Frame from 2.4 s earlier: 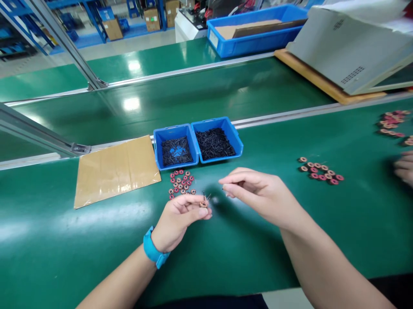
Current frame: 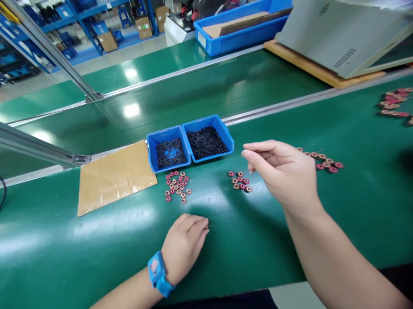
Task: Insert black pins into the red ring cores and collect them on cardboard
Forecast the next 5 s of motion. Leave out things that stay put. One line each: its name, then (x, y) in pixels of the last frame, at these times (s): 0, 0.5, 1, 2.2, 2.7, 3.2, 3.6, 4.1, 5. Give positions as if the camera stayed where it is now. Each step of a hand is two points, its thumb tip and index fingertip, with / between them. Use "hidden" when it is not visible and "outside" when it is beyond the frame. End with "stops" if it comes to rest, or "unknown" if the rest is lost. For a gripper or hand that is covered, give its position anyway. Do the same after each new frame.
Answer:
red ring core with wire leads: hidden hidden (223, 199) (202, 205) (202, 203) (198, 201) (195, 200) (181, 224) (190, 198)
black pin: hidden hidden (226, 166) (206, 196) (202, 197) (197, 196) (194, 195) hidden hidden
left hand: (205, 229)/(210, 219) (232, 199)/(230, 190) (228, 203)/(228, 195) (208, 208)/(205, 199) (207, 209)/(203, 200) (200, 203)/(201, 199) (197, 203)/(195, 192) (182, 229)/(184, 219) (183, 202)/(169, 211)
right hand: (244, 153)/(244, 150) (257, 146)/(259, 140) (230, 167)/(230, 163) (212, 188)/(205, 182) (209, 194)/(200, 193) (203, 204)/(191, 202) (213, 189)/(202, 183) (204, 203)/(197, 203) (203, 202)/(198, 209)

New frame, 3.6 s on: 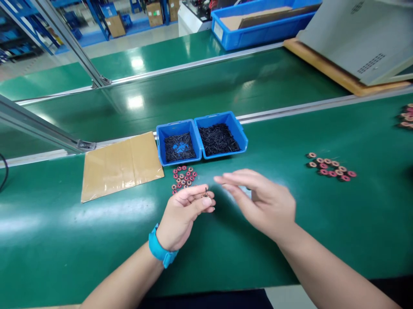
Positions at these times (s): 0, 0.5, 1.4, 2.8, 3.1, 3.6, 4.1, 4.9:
red ring core with wire leads: (206, 196) (187, 219) (197, 193) hidden hidden hidden hidden hidden
left hand: (211, 199)/(207, 187) (188, 223)/(189, 214) (190, 197)/(175, 204) (206, 204)/(204, 196) (205, 206)/(205, 198) (206, 208)/(205, 200) (205, 207)/(204, 200) (203, 203)/(199, 196)
right hand: (228, 186)/(219, 179) (212, 200)/(205, 199) (210, 198)/(204, 205) (219, 186)/(220, 188) (212, 191)/(211, 188) (209, 190)/(208, 187) (210, 188)/(209, 187) (206, 188)/(201, 192)

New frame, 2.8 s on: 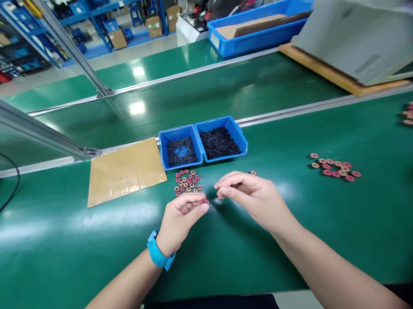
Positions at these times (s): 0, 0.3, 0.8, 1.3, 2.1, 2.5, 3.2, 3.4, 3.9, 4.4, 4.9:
right hand: (220, 189)/(221, 190) (213, 193)/(213, 191) (211, 192)/(210, 189) (212, 191)/(211, 190) (208, 190)/(203, 195) (206, 196)/(207, 198) (215, 199)/(201, 198) (218, 196)/(206, 192) (211, 196)/(205, 201) (210, 200)/(203, 201) (213, 199)/(204, 196)

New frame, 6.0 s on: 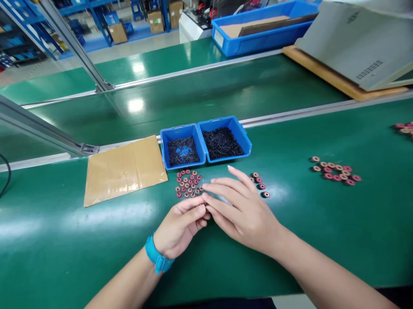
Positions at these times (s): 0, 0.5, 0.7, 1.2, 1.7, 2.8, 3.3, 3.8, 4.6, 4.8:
red ring core with wire leads: (205, 205) (204, 207) (206, 208) (191, 214) hidden (202, 197) stops
red ring core with wire leads: hidden hidden hidden hidden hidden (197, 208) (198, 215) stops
left hand: (206, 209)/(210, 199) (211, 213)/(206, 195) (212, 213)/(210, 202) (191, 217)/(189, 211) (238, 192)/(234, 178) (202, 212)/(200, 203) (207, 220)/(199, 211) stops
right hand: (214, 205)/(205, 202) (214, 204)/(209, 203) (214, 204)/(211, 209) (221, 150)/(221, 148) (219, 141)/(215, 145) (220, 181)/(220, 180) (211, 200)/(211, 198) (206, 197)/(201, 199) stops

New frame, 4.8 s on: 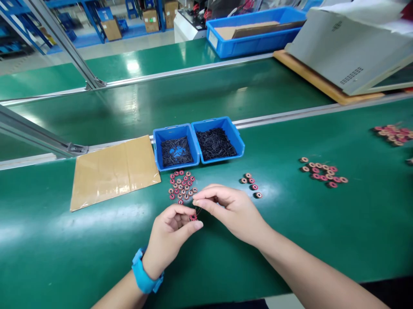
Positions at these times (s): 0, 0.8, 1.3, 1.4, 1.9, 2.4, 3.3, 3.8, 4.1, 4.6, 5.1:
red ring core with wire leads: (194, 218) (193, 217) (192, 215) (192, 215) (192, 215) (194, 215) (194, 214) (195, 215) (195, 216) (197, 219) (175, 213)
left hand: (201, 224)/(194, 215) (200, 222)/(194, 215) (199, 222)/(193, 214) (199, 221)/(193, 214) (198, 221)/(194, 214) (198, 222)/(198, 214) (199, 219)/(192, 204) (198, 221)/(194, 212) (198, 221)/(194, 211) (201, 224)/(200, 216) (178, 219)/(171, 213)
right hand: (197, 201)/(192, 203) (198, 205)/(191, 211) (206, 203)/(198, 202) (205, 206)/(195, 205) (202, 207)/(197, 213) (200, 208)/(201, 216) (203, 213)/(193, 211) (204, 215)/(197, 217) (204, 215)/(196, 219) (204, 214)/(202, 221) (227, 226)/(215, 216)

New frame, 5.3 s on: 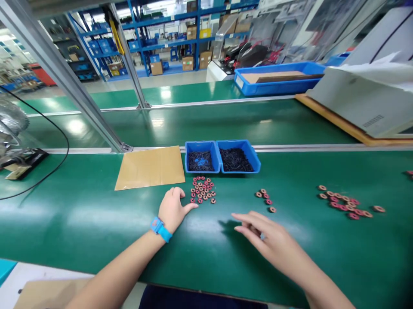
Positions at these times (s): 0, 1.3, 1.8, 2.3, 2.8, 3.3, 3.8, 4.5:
red ring core with wire leads: (259, 194) (253, 196) (241, 204) (220, 200) stops
left hand: (197, 206)/(185, 199) (260, 201)/(263, 197) (246, 205)/(241, 197) (222, 201)/(220, 198) stops
right hand: (237, 226)/(228, 219) (282, 243)/(274, 235) (280, 204)/(275, 203) (225, 198)/(221, 200) (235, 184)/(236, 186) (227, 189)/(227, 189) stops

